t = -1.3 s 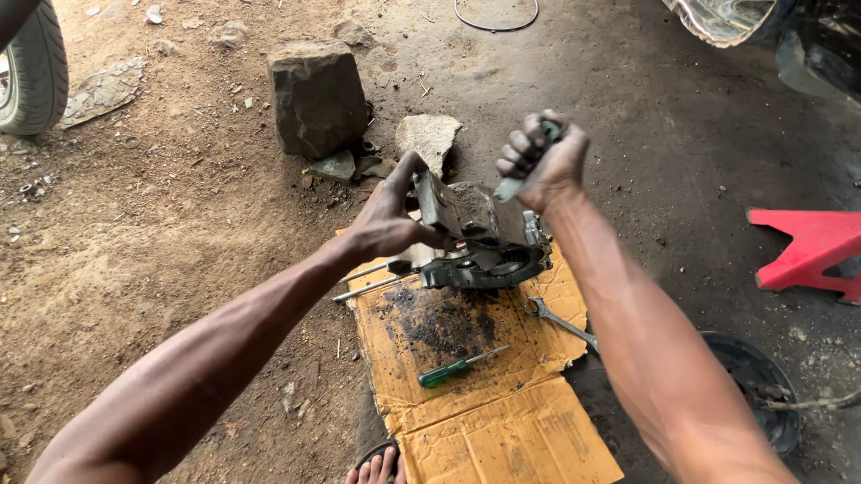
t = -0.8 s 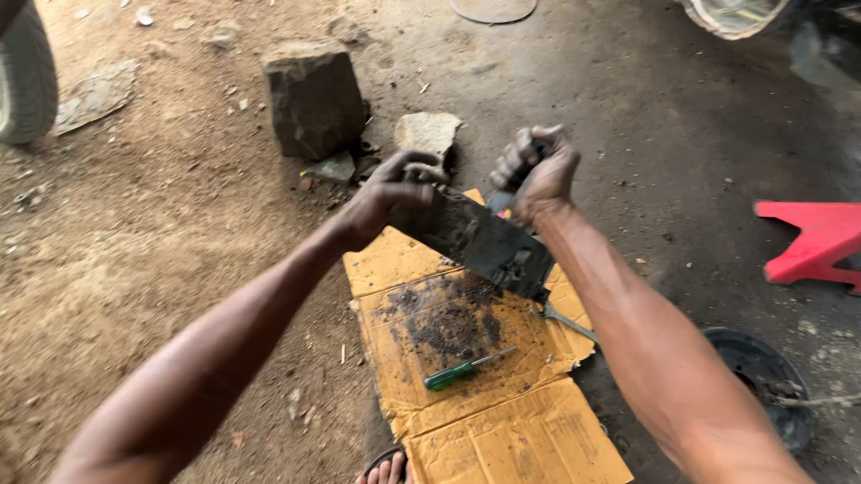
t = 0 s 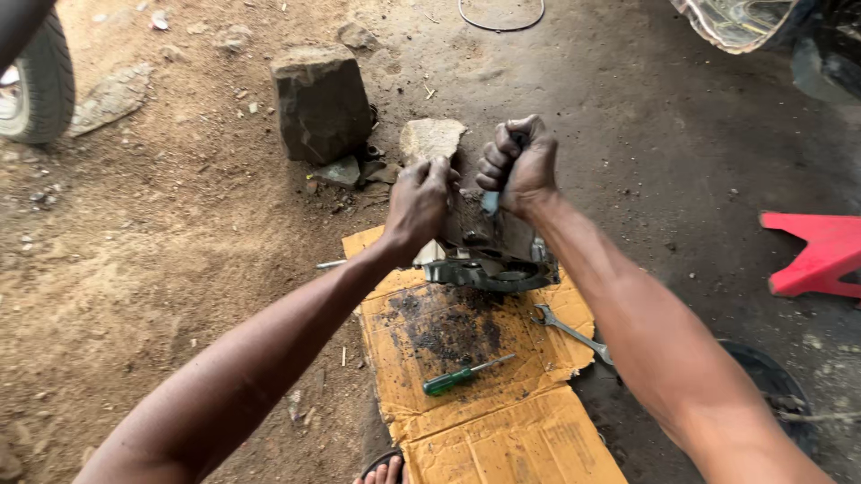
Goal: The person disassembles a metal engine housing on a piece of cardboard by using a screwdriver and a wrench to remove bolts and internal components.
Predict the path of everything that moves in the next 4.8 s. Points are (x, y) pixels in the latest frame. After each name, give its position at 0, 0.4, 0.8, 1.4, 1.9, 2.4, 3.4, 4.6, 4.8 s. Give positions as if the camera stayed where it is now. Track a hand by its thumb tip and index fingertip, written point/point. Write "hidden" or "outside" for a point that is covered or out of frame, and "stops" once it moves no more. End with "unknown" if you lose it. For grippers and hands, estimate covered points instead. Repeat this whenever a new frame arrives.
dark-handled metal scraper blade: (498, 186) (513, 156) (485, 186) (506, 169) (511, 184) (515, 195) (538, 205) hidden hidden
left hand: (440, 162)/(455, 183) (442, 176)/(456, 190) (446, 181)/(452, 195) (444, 192)/(451, 204) (445, 189)/(450, 201) (443, 183)/(451, 194) (442, 181)/(450, 187) stops
right hand: (536, 97)/(532, 129) (523, 108)/(523, 139) (500, 111)/(496, 143) (519, 126)/(515, 157) (521, 145)/(509, 169) (553, 133)/(534, 161) (574, 155)/(564, 184) (492, 136)/(486, 166) (481, 142)/(476, 171)

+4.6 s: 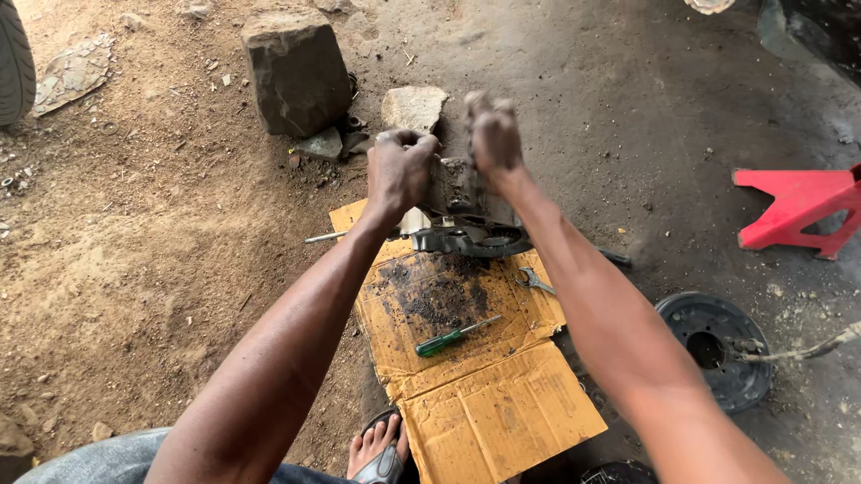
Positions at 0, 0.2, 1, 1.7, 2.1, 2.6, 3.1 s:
right hand: (481, 98)/(475, 130) (470, 105)/(465, 135) (456, 114)/(462, 150) (544, 126)/(532, 153) (568, 156)/(549, 171) stops

